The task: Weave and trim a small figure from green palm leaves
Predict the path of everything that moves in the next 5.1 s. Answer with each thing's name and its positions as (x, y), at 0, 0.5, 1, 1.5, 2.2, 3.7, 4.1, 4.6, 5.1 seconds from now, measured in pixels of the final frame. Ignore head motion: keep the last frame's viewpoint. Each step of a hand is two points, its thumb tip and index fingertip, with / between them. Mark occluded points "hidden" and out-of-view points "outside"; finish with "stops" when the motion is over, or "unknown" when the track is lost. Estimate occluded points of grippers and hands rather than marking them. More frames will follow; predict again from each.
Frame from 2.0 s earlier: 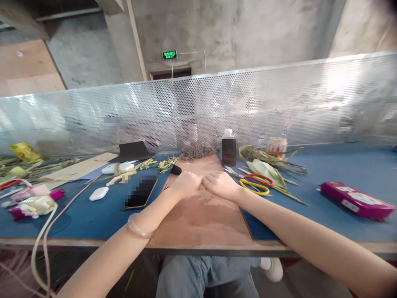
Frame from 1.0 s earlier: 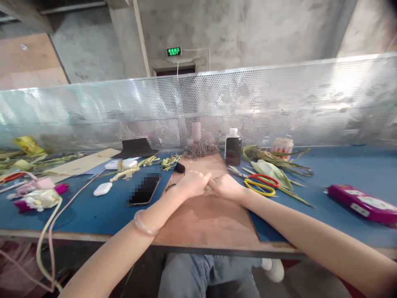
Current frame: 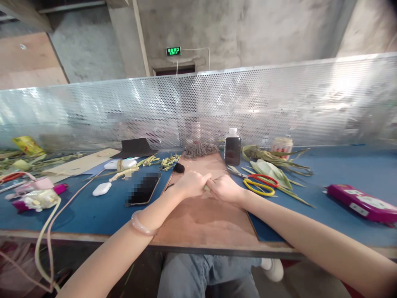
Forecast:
pale green palm leaf: (207, 189) (207, 188) (203, 182) (199, 167) (201, 168) (190, 155) (181, 152) (180, 148) (169, 137)
scissors with yellow and red handles: (254, 181) (254, 181) (254, 181) (254, 181) (254, 181) (254, 181) (255, 182) (238, 170) (213, 177)
left hand: (203, 188)/(208, 181) (203, 187)/(209, 182) (202, 184)/(207, 180) (207, 172)/(201, 159) (210, 175)/(203, 159) (196, 168)/(197, 165) (192, 165)/(189, 161) (188, 161)/(176, 147) (186, 154)/(176, 141)
right hand: (207, 189)/(210, 188) (208, 186)/(212, 188) (208, 182)/(208, 181) (211, 171)/(208, 164) (209, 170)/(207, 164) (239, 178)/(248, 175) (255, 188)/(259, 181) (228, 169)/(235, 169) (205, 176)/(212, 181)

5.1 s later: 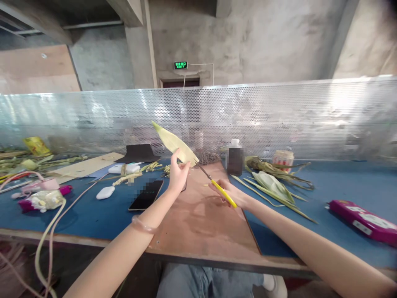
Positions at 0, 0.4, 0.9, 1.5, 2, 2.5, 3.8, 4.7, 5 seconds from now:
pale green palm leaf: (176, 145) (183, 145) (186, 145) (186, 145) (187, 145) (188, 146) (190, 148) (191, 152) (192, 152)
left hand: (191, 162)/(181, 149) (197, 165)/(187, 150) (199, 167)/(190, 150) (199, 167)/(190, 150) (198, 167)/(189, 150) (198, 167)/(189, 150) (200, 168)/(192, 149) (203, 170)/(196, 153) (203, 171)/(196, 153)

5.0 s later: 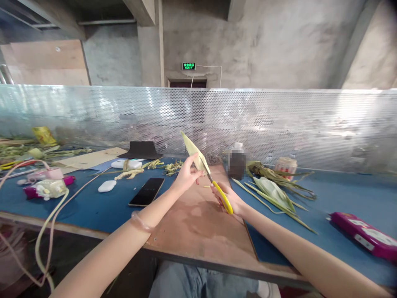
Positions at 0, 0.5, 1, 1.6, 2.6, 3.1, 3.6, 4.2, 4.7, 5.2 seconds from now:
pale green palm leaf: (195, 152) (194, 154) (195, 156) (195, 155) (197, 156) (200, 160) (200, 161) (181, 154) (205, 166) (214, 173)
scissors with yellow and red handles: (218, 189) (218, 188) (218, 188) (218, 188) (218, 187) (219, 187) (221, 184) (223, 182) (230, 194) (242, 193)
left hand: (205, 172)/(199, 154) (206, 173)/(199, 155) (207, 174)/(197, 152) (207, 175)/(196, 153) (207, 176)/(198, 153) (210, 178)/(199, 155) (210, 178)/(199, 155) (188, 159)/(183, 149) (203, 170)/(206, 164) (212, 181)/(216, 172)

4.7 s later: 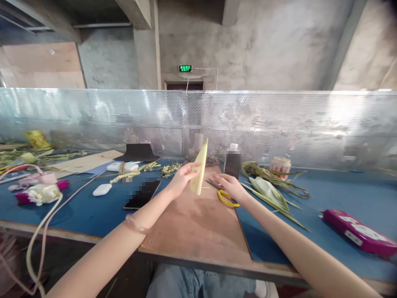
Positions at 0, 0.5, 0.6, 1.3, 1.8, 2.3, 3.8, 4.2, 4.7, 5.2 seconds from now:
pale green palm leaf: (200, 168) (209, 175) (209, 175) (211, 173) (207, 177) (203, 182) (200, 179) (200, 179) (198, 178) (195, 170)
scissors with yellow and red handles: (225, 195) (236, 193) stops
left hand: (198, 172)/(201, 165) (207, 182)/(212, 173) (207, 182)/(212, 173) (207, 180)/(204, 163) (209, 182)/(210, 180) (208, 180)/(208, 178) (204, 175)/(206, 172) (204, 175)/(205, 172) (202, 173)/(204, 170) (199, 172)/(201, 168)
right hand: (216, 178)/(212, 180) (213, 181)/(214, 181) (213, 181)/(214, 180) (210, 183)/(216, 183) (209, 186)/(213, 179) (208, 185)/(209, 178) (206, 200)/(208, 197) (209, 204)/(209, 200) (207, 204)/(209, 198) (214, 188)/(212, 186)

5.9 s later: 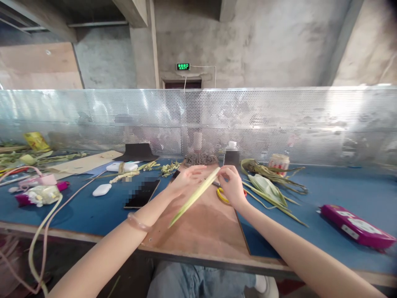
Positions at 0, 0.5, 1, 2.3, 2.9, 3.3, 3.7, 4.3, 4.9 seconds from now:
pale green palm leaf: (196, 195) (203, 164) (201, 169) (204, 168) (205, 175) (206, 172) stops
left hand: (204, 181)/(206, 167) (202, 174)/(203, 163) (201, 172)/(202, 170) (203, 178)/(202, 164) (204, 181)/(205, 168) stops
right hand: (220, 176)/(217, 176) (209, 180)/(207, 178) (209, 186)/(210, 186) (209, 184)/(205, 172) (209, 184)/(206, 172) (210, 183)/(209, 171) (210, 181)/(211, 169) stops

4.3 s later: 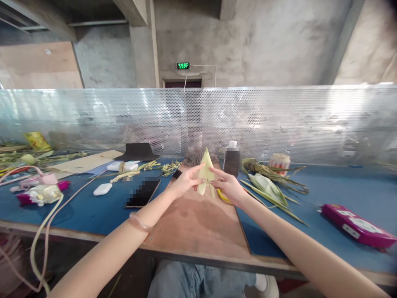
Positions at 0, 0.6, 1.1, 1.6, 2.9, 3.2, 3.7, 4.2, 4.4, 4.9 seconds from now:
pale green palm leaf: (207, 171) (206, 171) (206, 173) (211, 177) (202, 177) (182, 183) (191, 180) (193, 180) (192, 181) (192, 173)
left hand: (206, 181)/(206, 163) (203, 180)/(205, 163) (202, 182)/(204, 164) (200, 179)/(205, 168) (199, 174)/(199, 174) (188, 172)/(190, 169) (188, 170)/(193, 168) stops
right hand: (211, 183)/(210, 168) (212, 183)/(210, 167) (215, 184)/(210, 167) (222, 191)/(211, 172) (213, 198)/(204, 169) (224, 193)/(212, 167) (229, 179)/(223, 162) (195, 194)/(189, 169) (195, 191)/(192, 167) (196, 182)/(198, 162)

